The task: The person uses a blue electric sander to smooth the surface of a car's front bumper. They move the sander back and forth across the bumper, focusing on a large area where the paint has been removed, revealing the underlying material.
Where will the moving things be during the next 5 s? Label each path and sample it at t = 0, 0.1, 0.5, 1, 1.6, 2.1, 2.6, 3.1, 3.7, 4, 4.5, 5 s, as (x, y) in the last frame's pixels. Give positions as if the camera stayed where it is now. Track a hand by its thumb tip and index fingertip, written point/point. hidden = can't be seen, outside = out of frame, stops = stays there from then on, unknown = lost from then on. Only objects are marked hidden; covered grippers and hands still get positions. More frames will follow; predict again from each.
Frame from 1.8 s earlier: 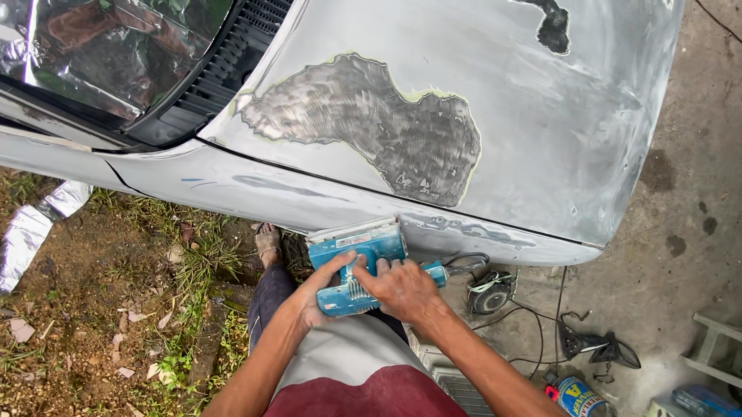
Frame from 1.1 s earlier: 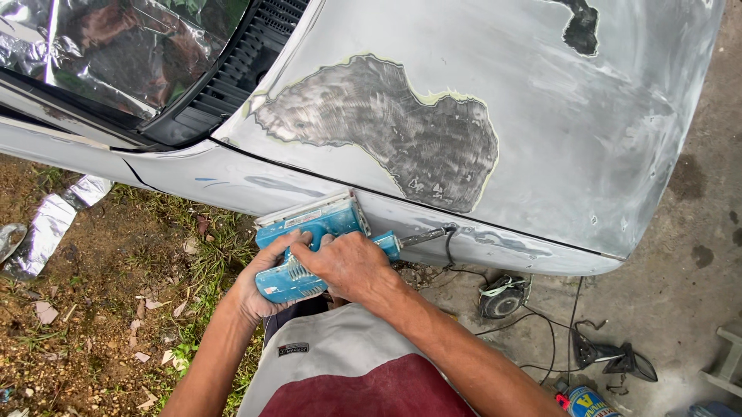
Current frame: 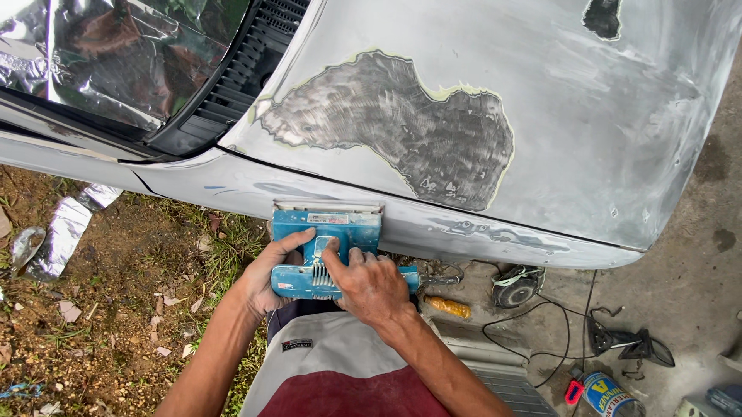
blue electric sander: (326, 248) (321, 229) (326, 271) (307, 248) (363, 238) (278, 218) (368, 230) (365, 230) (349, 236) (304, 240) (207, 248) (250, 247)
left hand: (331, 216)/(317, 239) (312, 204)/(317, 227) (316, 258)/(329, 265) (289, 243)/(310, 248) (383, 273)/(358, 240) (290, 254)/(288, 256) (395, 275)/(383, 267) (393, 275)/(383, 260) (370, 288)/(362, 276) (322, 286)/(323, 278) (196, 252)/(207, 259) (251, 255)/(258, 263)
right hand: (347, 289)/(331, 247) (339, 266)/(327, 223) (346, 304)/(331, 264) (328, 280)/(311, 247) (341, 282)/(387, 253) (264, 274)/(305, 234) (332, 272)/(382, 258) (317, 264)/(363, 252) (301, 266)/(347, 258) (282, 264)/(329, 258) (228, 270)/(213, 244) (273, 279)/(256, 252)

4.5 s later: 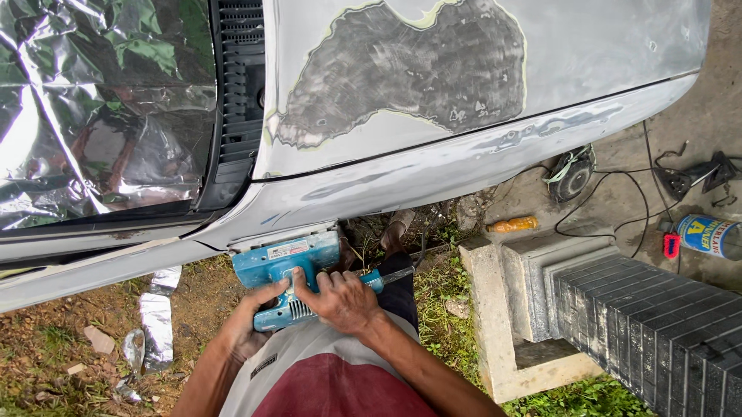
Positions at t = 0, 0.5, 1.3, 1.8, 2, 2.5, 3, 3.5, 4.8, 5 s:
blue electric sander: (292, 276) (327, 256) (291, 268) (264, 267) (280, 274) (270, 277) (268, 270) (270, 266) (336, 249) (330, 245)
left hand: (286, 283)/(296, 285) (333, 262)/(339, 267) (289, 263)/(301, 276) (250, 271)/(270, 266) (265, 272)/(288, 278) (260, 285)/(280, 281) (257, 262)/(274, 271) (258, 263)/(283, 261) (352, 252)/(340, 254) (339, 241)/(348, 245)
right hand: (319, 285)/(295, 270) (361, 273)/(337, 258) (323, 286)/(289, 271) (297, 281)/(254, 269) (314, 293)/(271, 277) (305, 296)/(262, 279) (308, 287)/(262, 267) (311, 287)/(262, 262) (370, 284)/(363, 252) (366, 275)/(342, 236)

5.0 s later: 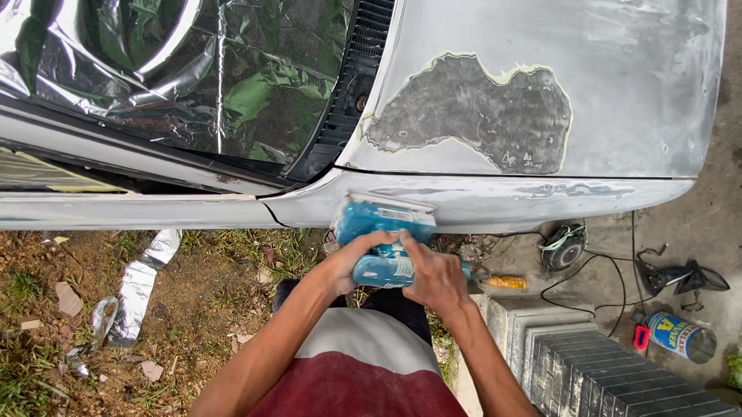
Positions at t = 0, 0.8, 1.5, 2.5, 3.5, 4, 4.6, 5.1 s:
blue electric sander: (386, 237) (341, 259) (325, 250) (309, 260) (458, 215) (543, 203) (505, 189) (535, 212)
left hand: (405, 232)/(396, 243) (335, 249)/(353, 259) (332, 237)/(336, 253) (305, 255)/(312, 263) (479, 204)/(458, 233) (552, 215)/(553, 207) (536, 201)/(524, 201) (582, 230)/(570, 226)
right hand: (409, 273)/(399, 231) (368, 285)/(337, 253) (360, 282)/(327, 247) (335, 292)/(310, 257) (462, 263)/(479, 216) (532, 251)/(549, 212) (493, 240)/(516, 204) (511, 252)/(540, 232)

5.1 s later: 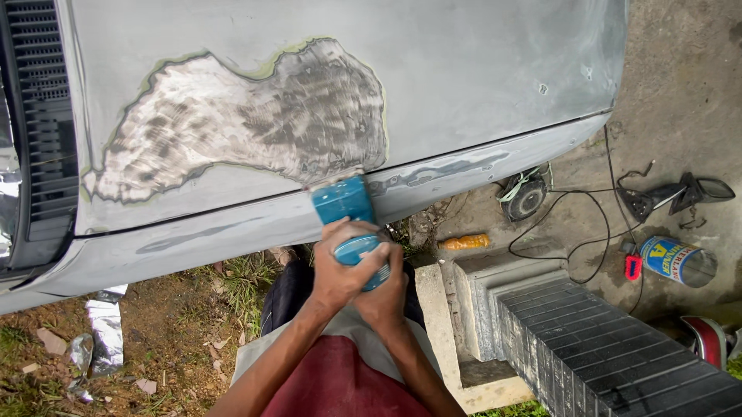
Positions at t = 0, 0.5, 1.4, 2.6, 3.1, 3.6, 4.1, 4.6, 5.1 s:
blue electric sander: (351, 226) (380, 220) (340, 249) (373, 254) (319, 254) (289, 262) (311, 247) (364, 239) (369, 230)
left hand: (390, 246)/(378, 243) (424, 242)/(407, 234) (363, 279)/(360, 262) (368, 255)/(381, 260) (315, 243)/(337, 268) (279, 252)/(307, 267) (306, 231)/(334, 243) (359, 221)/(384, 235) (371, 198)/(392, 232)
right hand: (346, 271)/(377, 240) (363, 266)/(394, 236) (356, 283)/(368, 245) (400, 263)/(379, 257) (330, 262)/(320, 262) (300, 269)/(286, 270) (335, 243)/(318, 245) (396, 241)/(373, 241) (403, 240)/(370, 235)

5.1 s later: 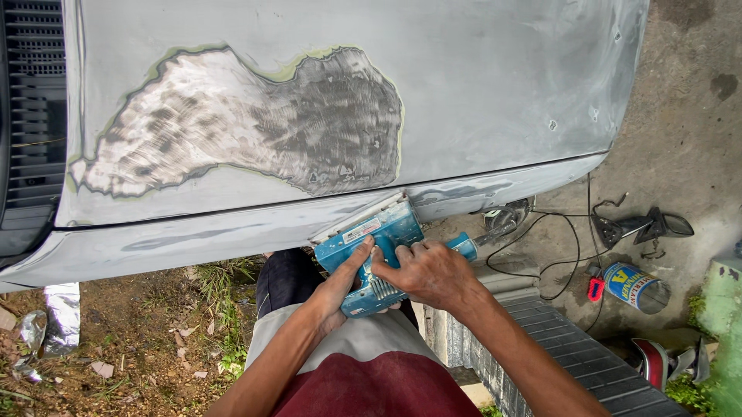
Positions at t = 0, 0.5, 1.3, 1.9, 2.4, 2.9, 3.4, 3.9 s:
blue electric sander: (372, 254) (278, 275) (382, 255) (311, 256) (298, 265) (315, 279) (275, 285) (316, 289)
left hand: (383, 228)/(396, 259) (269, 258)/(295, 268) (402, 232)/(405, 266) (310, 238)/(331, 269) (294, 250)/(314, 271) (307, 267)/(323, 271) (268, 269)/(298, 284) (316, 271)/(335, 288)
right hand: (402, 265)/(371, 257) (294, 271)/(278, 275) (421, 282)/(390, 256) (349, 280)/(313, 255) (323, 267)/(304, 264) (338, 282)/(321, 282) (305, 290)/(283, 282) (352, 314)/(328, 285)

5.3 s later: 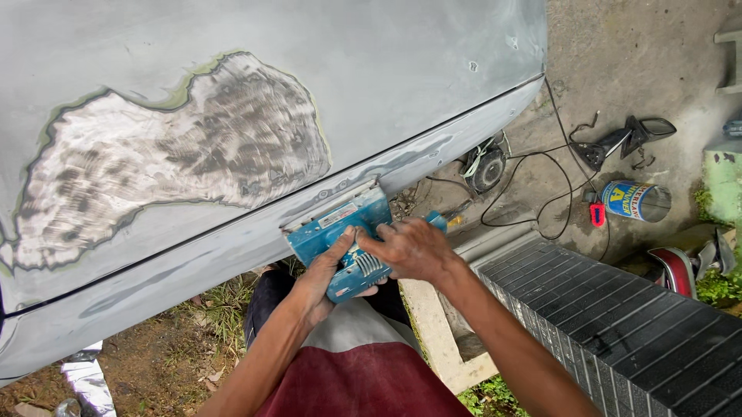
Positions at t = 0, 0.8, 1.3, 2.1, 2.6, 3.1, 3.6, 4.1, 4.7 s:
blue electric sander: (345, 239) (388, 206) (375, 217) (390, 216) (383, 211) (362, 204) (312, 240) (309, 257) (315, 246)
left hand: (360, 224)/(369, 244) (382, 193)/(417, 199) (369, 214)/(397, 217) (388, 207)/(415, 213) (386, 197)/(411, 209) (350, 212)/(361, 232) (327, 240)/(330, 258) (309, 259)/(315, 279) (299, 247)/(307, 265)
right hand: (382, 257)/(354, 236) (426, 209)/(399, 208) (407, 219)/(378, 224) (431, 224)/(402, 216) (429, 221)/(390, 204) (388, 249)/(397, 210) (341, 281)/(336, 230) (346, 299)/(327, 243) (358, 276)/(329, 232)

